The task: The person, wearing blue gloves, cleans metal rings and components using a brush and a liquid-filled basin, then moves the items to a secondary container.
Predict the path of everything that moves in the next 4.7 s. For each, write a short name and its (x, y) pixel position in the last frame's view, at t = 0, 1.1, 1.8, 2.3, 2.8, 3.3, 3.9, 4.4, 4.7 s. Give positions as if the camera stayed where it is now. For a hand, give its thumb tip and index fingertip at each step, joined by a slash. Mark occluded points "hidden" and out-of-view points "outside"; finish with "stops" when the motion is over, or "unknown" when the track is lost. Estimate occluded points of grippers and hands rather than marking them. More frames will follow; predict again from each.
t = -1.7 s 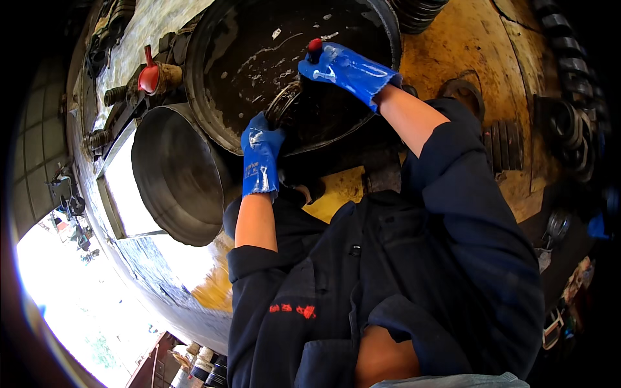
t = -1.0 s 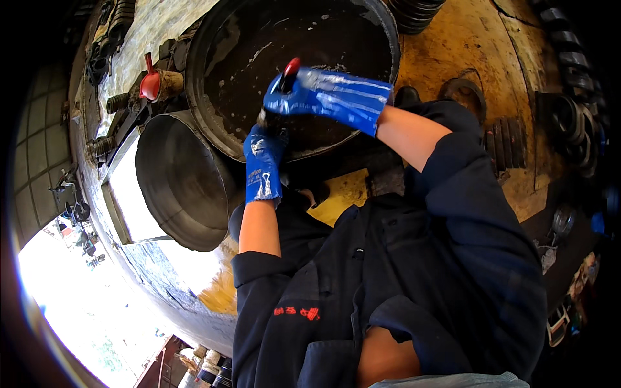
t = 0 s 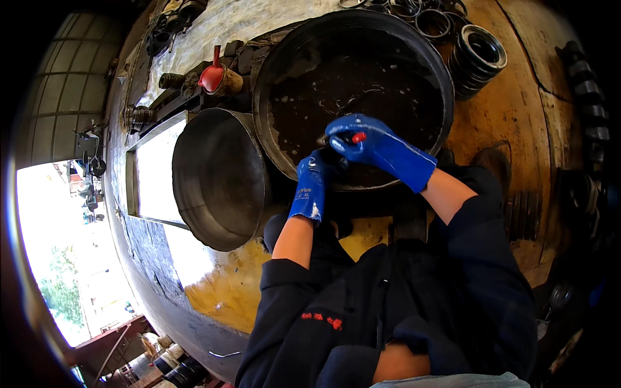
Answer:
black brush with red tip: (347, 142) (352, 117) (394, 119) (372, 143) (358, 145) (381, 133) (358, 114) stops
metal bearing ring: (331, 157) (348, 140) (344, 130) (334, 130) (320, 131) (338, 134) (347, 134) stops
left hand: (347, 162)/(333, 154) (353, 160)/(344, 148) (347, 151)/(333, 140) (335, 151)/(326, 143) (321, 152)/(314, 149) (345, 156)/(332, 147) (354, 157)/(338, 151) stops
right hand: (338, 141)/(333, 135) (344, 119)/(348, 125) (383, 128)/(389, 131) (378, 150)/(380, 146) (371, 149)/(370, 147) (384, 144)/(386, 141) (373, 128)/(375, 126) stops

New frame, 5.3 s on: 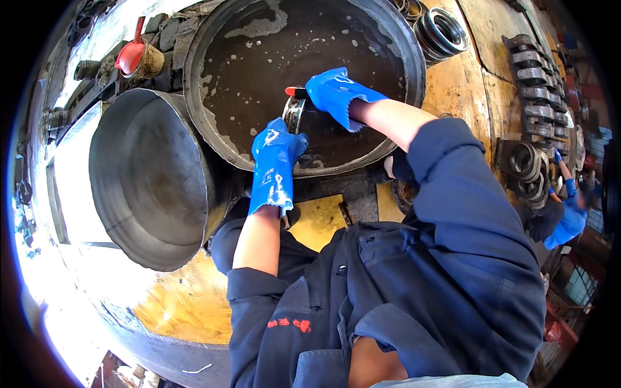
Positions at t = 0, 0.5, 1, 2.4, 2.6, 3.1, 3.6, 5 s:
black brush with red tip: (305, 93) (300, 87) (302, 100) (309, 109) (308, 108) (307, 95) (310, 92) (313, 95)
left hand: (302, 137)/(283, 132) (300, 137)/(283, 132) (299, 134)/(285, 128) (305, 150)/(287, 137) (305, 149)/(286, 137) (302, 150)/(283, 139) (310, 112)/(293, 110) (309, 146)/(306, 133)
right hand: (315, 93)/(319, 93) (315, 99)/(322, 98) (316, 105)/(324, 105) (322, 114)/(328, 113) (322, 115)/(327, 114) (325, 105)/(329, 104) (314, 100)/(318, 102) (319, 103)/(319, 100)

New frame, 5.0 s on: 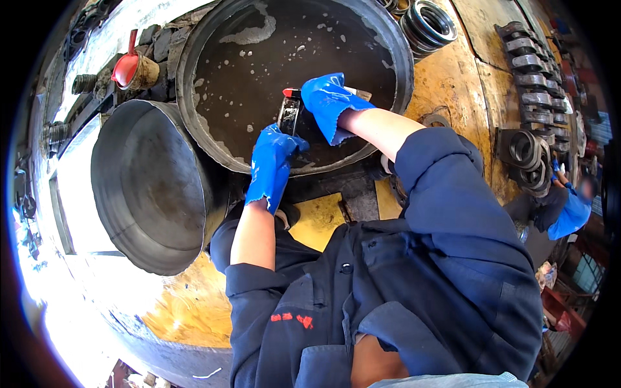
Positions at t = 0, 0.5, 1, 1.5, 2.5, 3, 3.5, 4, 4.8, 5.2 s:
black brush with red tip: (304, 94) (327, 88) (307, 87) (303, 83) (321, 63) (293, 91) (297, 98) (297, 84) (322, 83) (322, 83)
left hand: (302, 145)/(299, 132) (301, 141)/(299, 128) (302, 140)/(294, 125) (300, 142)/(297, 132) (305, 131)/(302, 121) (307, 128)/(300, 123) (310, 128)/(303, 120) (305, 125)/(299, 119) (278, 112)/(258, 105) (257, 89)/(254, 87)
right hand: (311, 102)/(311, 99) (322, 94)/(324, 96) (289, 99)/(289, 101) (288, 95)/(286, 98) (300, 68)/(308, 77) (310, 96)/(313, 96) (314, 103)/(314, 102) (319, 107)/(317, 105) (325, 74)/(327, 70) outside

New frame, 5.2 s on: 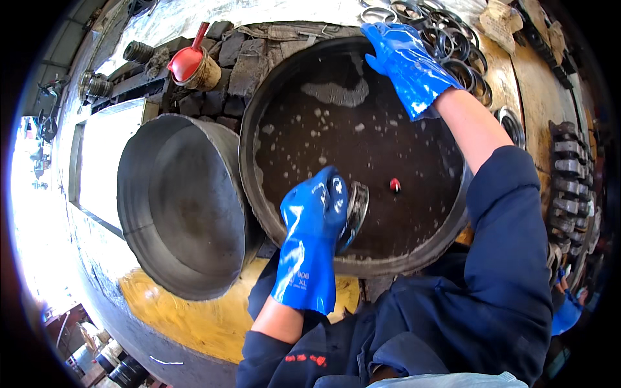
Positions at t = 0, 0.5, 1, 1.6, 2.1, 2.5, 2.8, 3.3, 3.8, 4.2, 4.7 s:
T-handled metal scraper: (312, 38) (312, 38) (312, 38) (312, 38) (312, 38) (312, 38) (312, 38) (312, 38) (303, 49) (307, 57) (311, 67)
left hand: (334, 182)/(328, 174) (344, 178)/(338, 167) (281, 140)/(272, 130) (241, 94)/(227, 89) (261, 103)/(253, 94) (254, 107)/(246, 102) (254, 109)/(249, 105) (255, 112)/(249, 108) (254, 112)/(249, 109) stops
right hand: (366, 55)/(363, 28) (376, 54)/(380, 51) (380, 59)/(376, 57) (385, 65)/(380, 61) (393, 63)/(387, 56) (355, 34)/(358, 32) (308, 45)/(315, 33) (305, 47)/(312, 40) (308, 45)/(314, 40) (311, 47)/(316, 42) (313, 51)/(314, 48)

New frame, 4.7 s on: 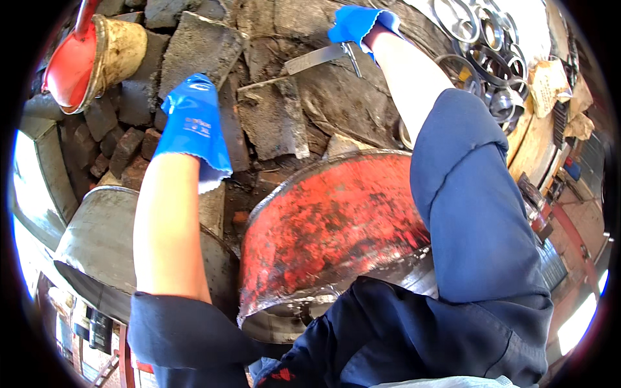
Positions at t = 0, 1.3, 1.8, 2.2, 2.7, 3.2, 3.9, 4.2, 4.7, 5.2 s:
metal bearing ring: (332, 313) (332, 313) (332, 313) (332, 313) (332, 313) (331, 278) (333, 281) (332, 270) (339, 279) (336, 276)
T-handled metal scraper: (322, 57) (416, 279) (402, 302) (352, 339) (350, 324) (335, 328) (337, 328) (332, 327) (338, 324) (335, 336)
left hand: (206, 109)/(199, 98) (344, 330)/(330, 317) (326, 328)/(321, 319) (342, 333)/(346, 320) (338, 319)/(336, 311) (334, 294)/(324, 278) (344, 290)/(342, 285) (344, 281)/(344, 273) (344, 293)/(343, 281) (348, 289)/(345, 276)
right hand: (334, 23)/(336, 14) (429, 291)/(423, 285) (420, 312)/(413, 301) (381, 355)/(374, 345) (366, 337)/(358, 331) (348, 326)/(346, 327) (348, 327)/(343, 330) (349, 326)/(341, 327) (350, 326)/(348, 321) (349, 338)/(347, 334)

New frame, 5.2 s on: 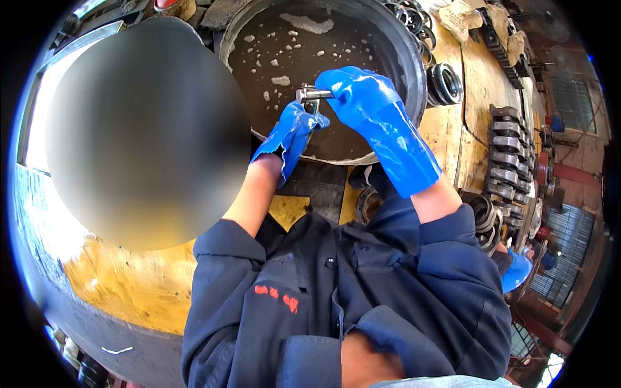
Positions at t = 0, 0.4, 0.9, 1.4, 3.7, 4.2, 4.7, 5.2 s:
T-handled metal scraper: (310, 96) (307, 102) (313, 88) (306, 96) (318, 72) (321, 127) (314, 129) (311, 95)
right hand: (327, 95)/(322, 91) (326, 95)/(325, 93) (331, 95)/(324, 88) (327, 87)/(325, 88) (323, 76)/(320, 75) (336, 125)/(325, 115) (333, 114)/(318, 110) (327, 94)/(322, 91)

